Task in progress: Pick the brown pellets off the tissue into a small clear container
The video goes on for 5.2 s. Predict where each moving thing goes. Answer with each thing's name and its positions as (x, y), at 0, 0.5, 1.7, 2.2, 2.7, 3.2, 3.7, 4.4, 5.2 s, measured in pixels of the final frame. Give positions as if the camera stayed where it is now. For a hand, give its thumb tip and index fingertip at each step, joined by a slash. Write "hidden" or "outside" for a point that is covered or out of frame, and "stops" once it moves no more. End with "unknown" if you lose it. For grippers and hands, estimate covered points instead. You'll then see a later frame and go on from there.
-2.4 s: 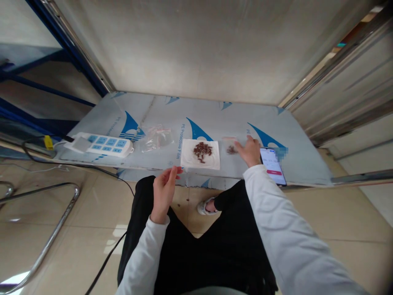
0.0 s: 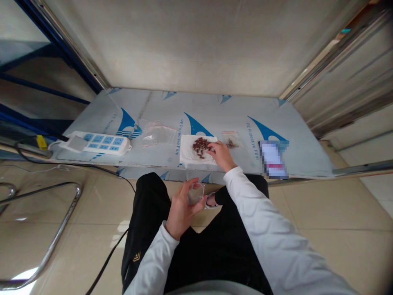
small clear zip bag: (196, 194) (196, 193) (194, 184) (192, 186) (191, 185) (196, 188) (192, 186) (196, 184) (203, 183)
left hand: (203, 195)/(199, 180) (204, 194)/(200, 179) (203, 186)/(196, 169) (200, 186)/(194, 170) (199, 185)/(192, 169) (209, 187)/(200, 173) (201, 186)/(194, 170) (202, 186)/(196, 170) (198, 175)/(198, 174)
right hand: (208, 150)/(207, 147) (208, 148)/(207, 146) (208, 159)/(207, 156) (201, 156)/(198, 155) (200, 157)/(199, 155) (206, 184)/(196, 186) (202, 160)/(200, 159) (203, 174)/(199, 172) (212, 177)/(209, 177)

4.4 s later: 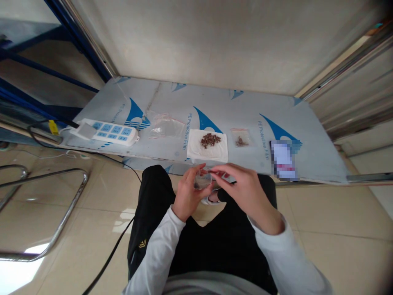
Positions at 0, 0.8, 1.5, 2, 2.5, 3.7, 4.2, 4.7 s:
small clear zip bag: (204, 180) (215, 181) (216, 169) (214, 172) (217, 182) stops
left hand: (210, 183)/(206, 166) (209, 171)/(208, 170) (213, 152)/(211, 152) (209, 158)/(207, 158) (215, 168)/(213, 167) stops
right hand: (214, 171)/(209, 168) (224, 174)/(219, 174) (216, 157)/(216, 155) (221, 160)/(219, 158) (215, 169)/(214, 167) (215, 166)/(214, 167) (219, 166)/(218, 167) (216, 169)/(216, 168)

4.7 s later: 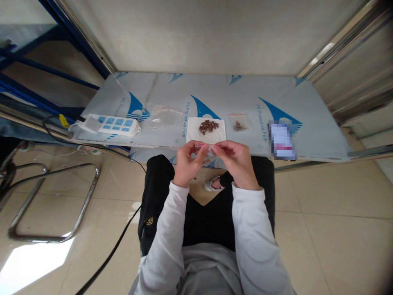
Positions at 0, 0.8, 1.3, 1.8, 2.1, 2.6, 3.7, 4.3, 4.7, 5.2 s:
small clear zip bag: (210, 154) (212, 154) (218, 153) (218, 150) (221, 150) hidden (241, 127) stops
small clear zip bag: hidden hidden hidden hidden hidden (168, 125) (189, 152) (201, 164) (202, 175) (194, 174)
left hand: (210, 146)/(208, 146) (208, 146)/(207, 148) (218, 146)/(220, 148) (214, 143)/(213, 145) (216, 141)/(217, 143) (178, 127)/(178, 127) (186, 144)/(188, 144) (198, 162)/(196, 164) (202, 171)/(198, 172) (198, 179)/(192, 163)
right hand: (211, 147)/(212, 148) (227, 145)/(222, 149) (217, 145)/(217, 149) (223, 144)/(222, 142) (225, 144)/(224, 141) unknown

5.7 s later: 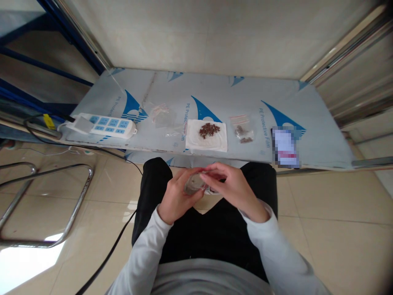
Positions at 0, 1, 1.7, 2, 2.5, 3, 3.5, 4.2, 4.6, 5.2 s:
small clear zip bag: (195, 184) (191, 177) (198, 156) (204, 159) (196, 159) (195, 160) (199, 162) (196, 162) (196, 161) (201, 162)
left hand: (202, 187)/(202, 171) (199, 179)/(198, 165) (207, 157)/(203, 142) (212, 160)/(210, 146) (205, 158)/(199, 144) (203, 161)/(199, 145) (207, 163)/(204, 147) (204, 162)/(202, 148) (204, 162)/(202, 147) (211, 164)/(209, 149)
right hand: (206, 171)/(205, 168) (213, 135)/(210, 132) (210, 140)/(208, 137) (205, 153)/(204, 153) (219, 136)/(215, 134) (213, 134)/(213, 134) (212, 147)/(209, 145) (218, 131)/(216, 128) (218, 127)/(217, 127) (207, 159)/(202, 160)

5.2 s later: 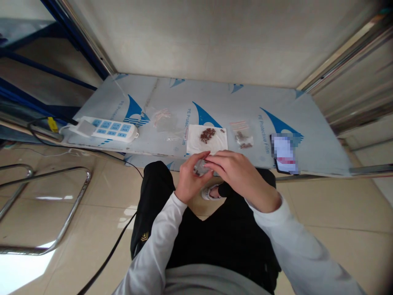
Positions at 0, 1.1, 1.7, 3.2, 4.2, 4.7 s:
small clear zip bag: (201, 167) (215, 173) (212, 178) (245, 143) (244, 139) (244, 139)
small clear zip bag: (175, 136) (175, 136) (175, 136) (175, 136) (171, 134) (192, 160)
left hand: (212, 169)/(210, 154) (207, 167)/(206, 166) (211, 171)/(211, 170) (196, 158)/(196, 156) (168, 132)/(166, 131) (185, 161)/(175, 159)
right hand: (208, 164)/(203, 164) (229, 171)/(224, 169) (214, 171)/(215, 169) (246, 133)/(246, 134) (230, 169)/(230, 162) (201, 160)/(198, 160)

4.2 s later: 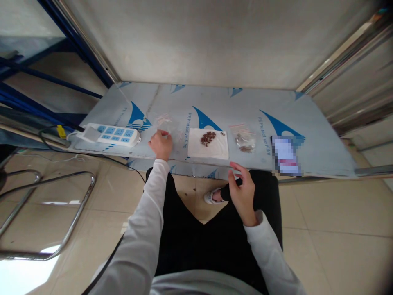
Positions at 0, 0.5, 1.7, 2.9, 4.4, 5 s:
small clear zip bag: (173, 138) (193, 163) (201, 202) (199, 192) (193, 180) (184, 177)
left hand: (170, 136)/(168, 136) (186, 164)/(177, 163) (213, 219)/(201, 180) (206, 197)/(201, 180) (209, 182)/(202, 164) (200, 179)/(193, 163)
right hand: (231, 172)/(231, 165) (202, 163)/(199, 163) (206, 194)/(206, 197) (210, 146)/(210, 143) (202, 171)/(200, 171) (202, 144)/(200, 145)

